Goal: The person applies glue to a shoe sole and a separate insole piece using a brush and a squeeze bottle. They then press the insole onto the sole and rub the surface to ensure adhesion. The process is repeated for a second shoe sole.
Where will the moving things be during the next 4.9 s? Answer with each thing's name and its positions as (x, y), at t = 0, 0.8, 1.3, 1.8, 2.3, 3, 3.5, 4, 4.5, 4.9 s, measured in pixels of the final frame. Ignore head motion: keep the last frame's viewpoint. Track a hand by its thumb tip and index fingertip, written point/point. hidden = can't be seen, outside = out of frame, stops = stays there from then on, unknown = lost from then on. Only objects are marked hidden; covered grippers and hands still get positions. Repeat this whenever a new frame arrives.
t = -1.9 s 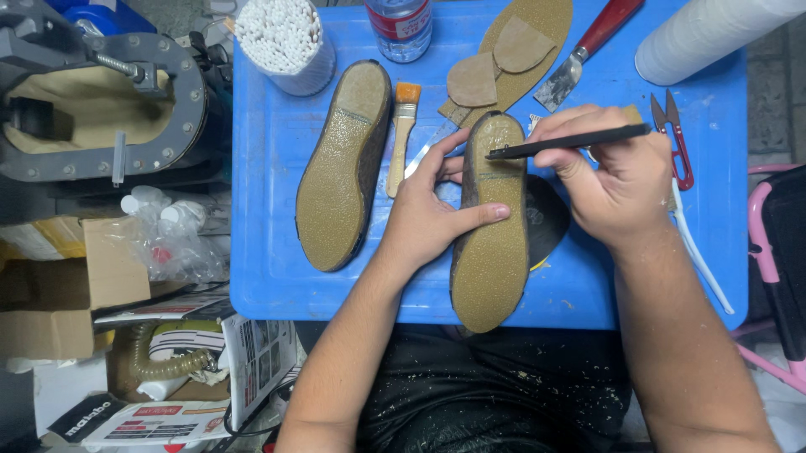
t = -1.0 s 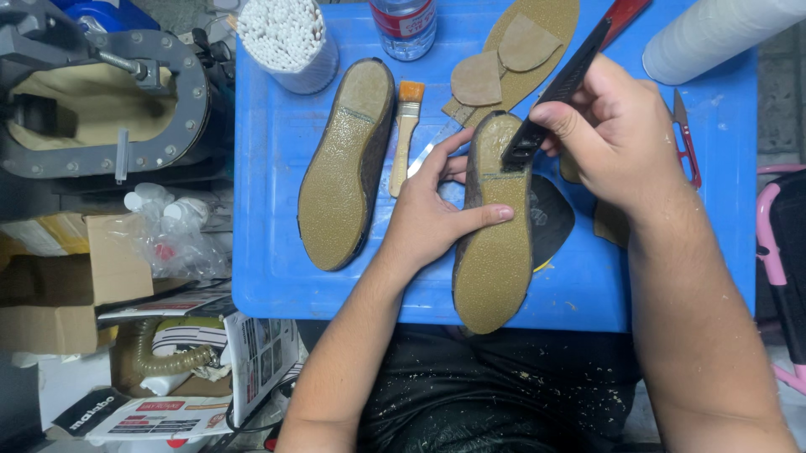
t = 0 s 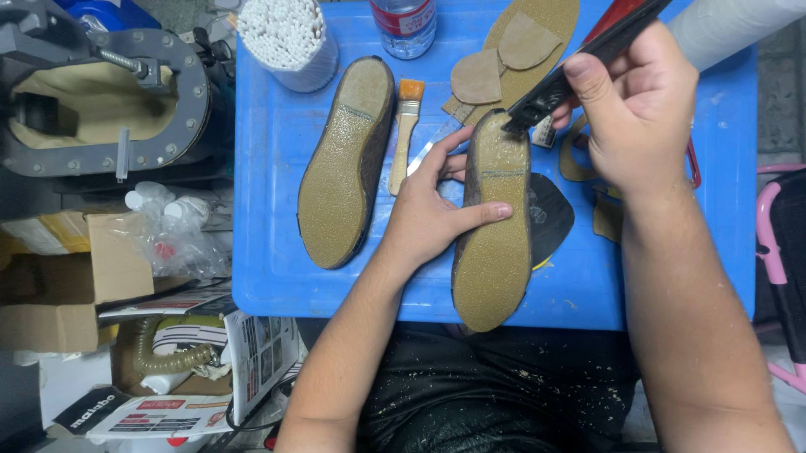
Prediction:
shoe with tan sole: (494, 224) (488, 217) (225, 190) (250, 176) (282, 175) stops
black glue brush: (582, 65) (642, 138) (665, 119) (653, 121) (531, 197) (347, 296) (459, 265) (661, 205) (615, 212) (611, 221)
blue and black cloth: hidden hidden hidden hidden (278, 386) (344, 323) (304, 410) (498, 296) (533, 283) (538, 315)
left hand: (506, 215)/(470, 127) (528, 233)/(456, 158) (259, 199)/(188, 129) (272, 184)/(224, 124) (152, 291)/(114, 253) (366, 329)/(353, 324) (299, 393)/(285, 384) (502, 249)/(491, 244) (509, 254)/(515, 235) (554, 273)/(528, 267)
right hand: (571, 60)/(577, 50) (676, 121)/(653, 136) (706, 102)/(673, 122) (692, 106)/(663, 128) (561, 198)/(552, 186) (361, 291)/(345, 281) (483, 258)/(465, 255) (712, 196)/(665, 188) (610, 215)/(593, 202) (607, 232)/(588, 218)

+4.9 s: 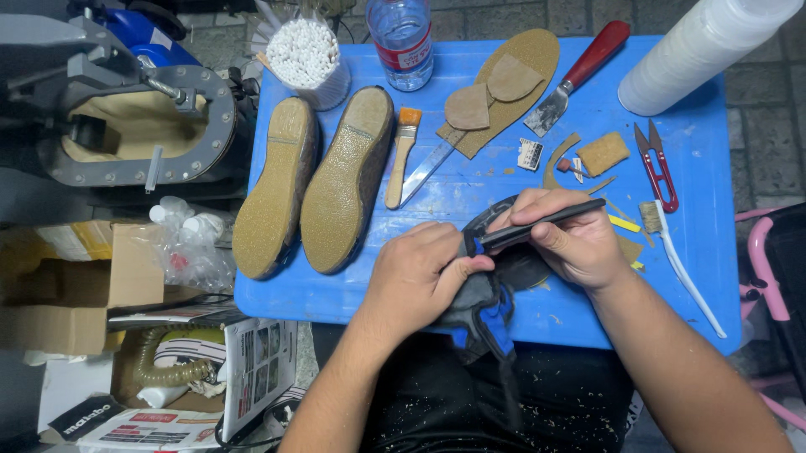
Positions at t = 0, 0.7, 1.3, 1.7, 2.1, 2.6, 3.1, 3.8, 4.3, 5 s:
black glue brush: (539, 224) (503, 286) (600, 130) (522, 65) (561, 97) (633, 137) (570, 180) (575, 170) (561, 170) (518, 268)
blue and black cloth: (481, 308) (444, 366) (276, 389) hidden hidden hidden hidden hidden hidden hidden
tan half-round heel piece: (513, 78) (513, 78) (513, 78) (508, 76) (531, 85) (520, 121) (523, 142) (531, 132) (515, 158) (454, 233)
left hand: (488, 264)/(469, 260) (456, 347)/(425, 342) (280, 379)/(258, 376) (290, 396)/(268, 369) (415, 273)/(424, 257) (490, 89)/(512, 79) (504, 104)/(517, 88) (515, 86)/(543, 12) (528, 148)/(523, 30) (550, 81)/(556, 52)
right hand: (536, 233)/(521, 222) (507, 306)/(487, 295) (593, 108)/(578, 101) (496, 105)/(530, 37) (520, 121)/(558, 21) (590, 123)/(599, 83) (572, 125)/(534, 117) (548, 146)/(543, 117) (531, 164)/(523, 152) (459, 268)/(453, 212)

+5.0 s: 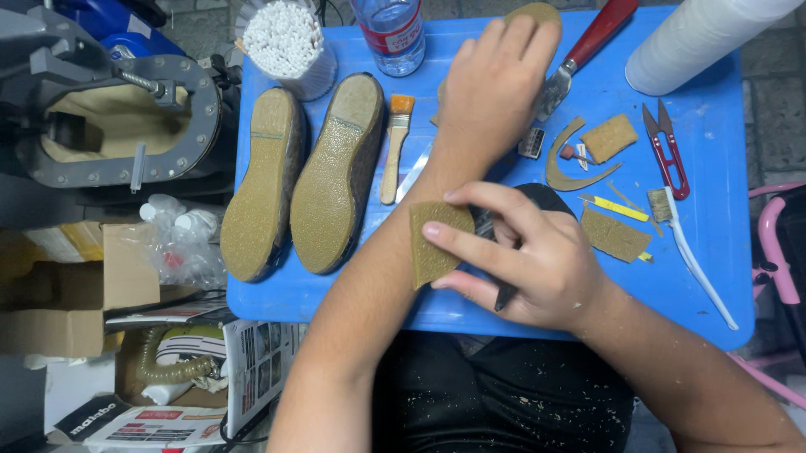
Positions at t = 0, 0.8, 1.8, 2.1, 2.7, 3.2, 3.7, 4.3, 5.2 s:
black glue brush: (504, 287) (494, 253) hidden hidden hidden (542, 189) (561, 200) (564, 200) (568, 201)
tan half-round heel piece: (440, 242) (445, 219) (492, 171) (480, 173) (466, 163) (477, 153) (488, 175) (577, 163) (511, 181)
left hand: (541, 67)/(546, 35) (537, 89)/(540, 70) (525, 144)/(529, 103) (519, 148)/(527, 98) (540, 140)/(555, 87) (555, 146)/(553, 90) (539, 156)/(556, 105) (457, 128)/(465, 117) (505, 177)/(501, 147)
right hand: (443, 286)/(430, 231) (454, 255)/(445, 212) (490, 207)/(486, 157) (479, 207)/(476, 158) (459, 207)/(455, 156) (481, 180)/(491, 134) (486, 204)/(498, 159) (635, 143)/(544, 137) (524, 179)/(518, 181)

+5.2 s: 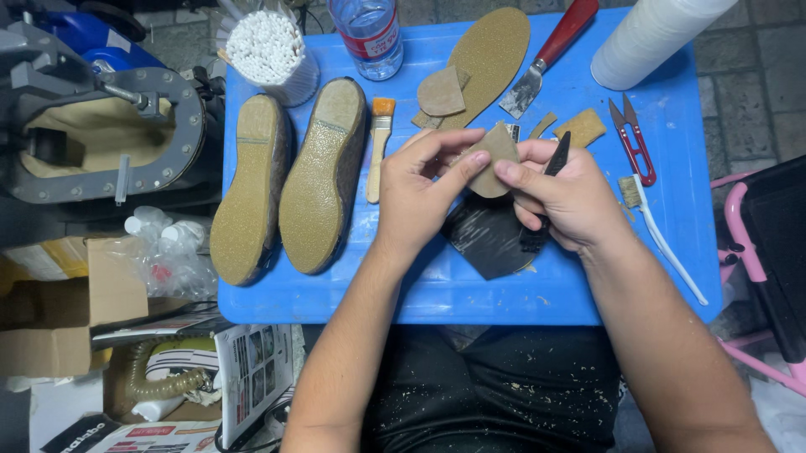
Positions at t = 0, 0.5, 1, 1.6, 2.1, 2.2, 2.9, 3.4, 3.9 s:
black glue brush: (547, 182) (553, 55) (556, 83) (601, 115) hidden hidden hidden hidden hidden
tan half-round heel piece: (491, 161) (507, 72) (500, 79) stops
tan half-round heel piece: (441, 93) (452, 88) (486, 44) (535, 66) (463, 201) (464, 191) (492, 201) (495, 198) (445, 220)
left hand: (486, 161)/(481, 133) (475, 115)/(428, 46) (490, 77)/(450, 28) (476, 82)/(493, 52) (515, 175)/(523, 130) (514, 173)/(525, 125) (512, 177)/(517, 140) (493, 174)/(493, 133) (499, 175)/(501, 133)
right hand: (504, 163)/(499, 166) (511, 74)/(533, 75) (495, 105)/(503, 70) (535, 118)/(563, 41) (468, 229)/(473, 148) (463, 229)/(471, 149) (487, 230)/(493, 156) (490, 232)/(495, 153) (453, 245)/(453, 168)

